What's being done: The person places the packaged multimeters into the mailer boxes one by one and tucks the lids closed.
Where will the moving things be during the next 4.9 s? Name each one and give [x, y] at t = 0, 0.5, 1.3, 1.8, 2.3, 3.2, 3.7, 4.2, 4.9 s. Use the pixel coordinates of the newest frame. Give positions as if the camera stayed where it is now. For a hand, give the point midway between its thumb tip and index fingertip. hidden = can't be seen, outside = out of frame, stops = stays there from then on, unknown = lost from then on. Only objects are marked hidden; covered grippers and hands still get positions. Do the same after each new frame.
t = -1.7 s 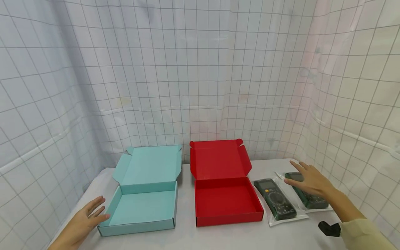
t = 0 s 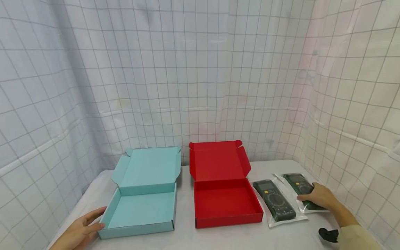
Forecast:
green multimeter in plastic bag: [302, 191] [302, 190] [295, 173] [278, 162] [268, 161] [246, 164] [228, 167] [206, 171] [189, 175]
right hand: [298, 191] [300, 190] [291, 172] [272, 163] [264, 161] [243, 163] [226, 167] [204, 171] [188, 175]

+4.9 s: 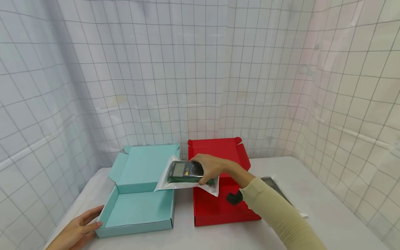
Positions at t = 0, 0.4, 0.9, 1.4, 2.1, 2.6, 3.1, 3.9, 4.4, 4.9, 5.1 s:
green multimeter in plastic bag: [189, 174] [181, 178] [169, 187] [158, 194] [146, 200] [139, 204] stops
left hand: [98, 214] [98, 214] [98, 214] [98, 214] [98, 215] [98, 214] [98, 213] [98, 213] [97, 212] [95, 199] [96, 191]
right hand: [187, 173] [179, 177] [167, 185] [157, 192] [144, 196] [136, 200] [137, 202] [137, 205] [136, 199] [145, 186] [149, 179]

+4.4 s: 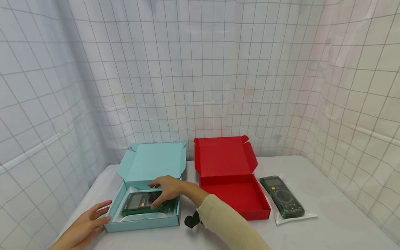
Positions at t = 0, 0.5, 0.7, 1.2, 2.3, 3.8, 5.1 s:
light blue mailer box: [146, 185] [146, 185] [146, 185] [146, 185] [150, 185] [155, 185] [151, 185]
left hand: [106, 208] [105, 195] [105, 187] [108, 170] [116, 166] [119, 167] [115, 172]
right hand: [143, 195] [152, 183] [156, 176] [164, 163] [174, 156] [171, 162] [170, 161]

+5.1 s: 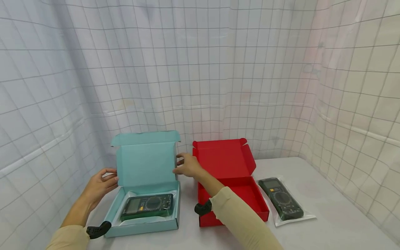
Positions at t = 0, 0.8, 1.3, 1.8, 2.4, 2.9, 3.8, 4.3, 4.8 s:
light blue mailer box: [146, 185] [145, 186] [144, 187] [143, 190] [141, 194] [141, 195] [140, 198] [140, 203] [141, 205]
left hand: [114, 176] [111, 182] [109, 184] [108, 188] [106, 194] [104, 192] [97, 195] [98, 200] [93, 205]
right hand: [168, 164] [168, 169] [168, 170] [168, 174] [168, 181] [168, 179] [167, 181] [167, 186] [168, 189]

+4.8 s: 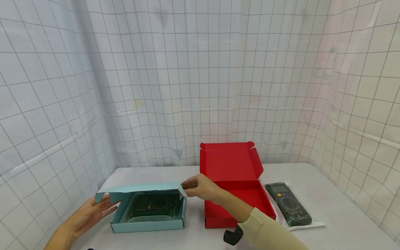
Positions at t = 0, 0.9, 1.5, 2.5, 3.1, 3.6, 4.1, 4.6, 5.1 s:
light blue mailer box: [149, 202] [148, 202] [148, 205] [149, 206] [149, 207] [150, 209] stops
left hand: [105, 199] [100, 194] [102, 202] [107, 205] [108, 208] [109, 211] [110, 214] [105, 221] unknown
right hand: [175, 188] [174, 189] [175, 196] [174, 199] [173, 203] [171, 206] [168, 209] stops

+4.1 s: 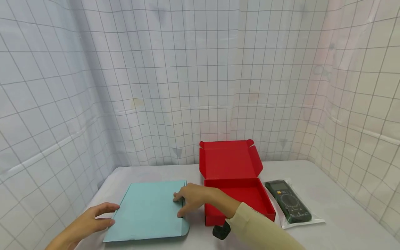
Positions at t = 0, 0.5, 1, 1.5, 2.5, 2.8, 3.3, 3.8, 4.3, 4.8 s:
left hand: [110, 214] [105, 221] unknown
right hand: [169, 208] [167, 209] [167, 209] [167, 209] [168, 209] [170, 208] [177, 212] [179, 219] [181, 231] [174, 228]

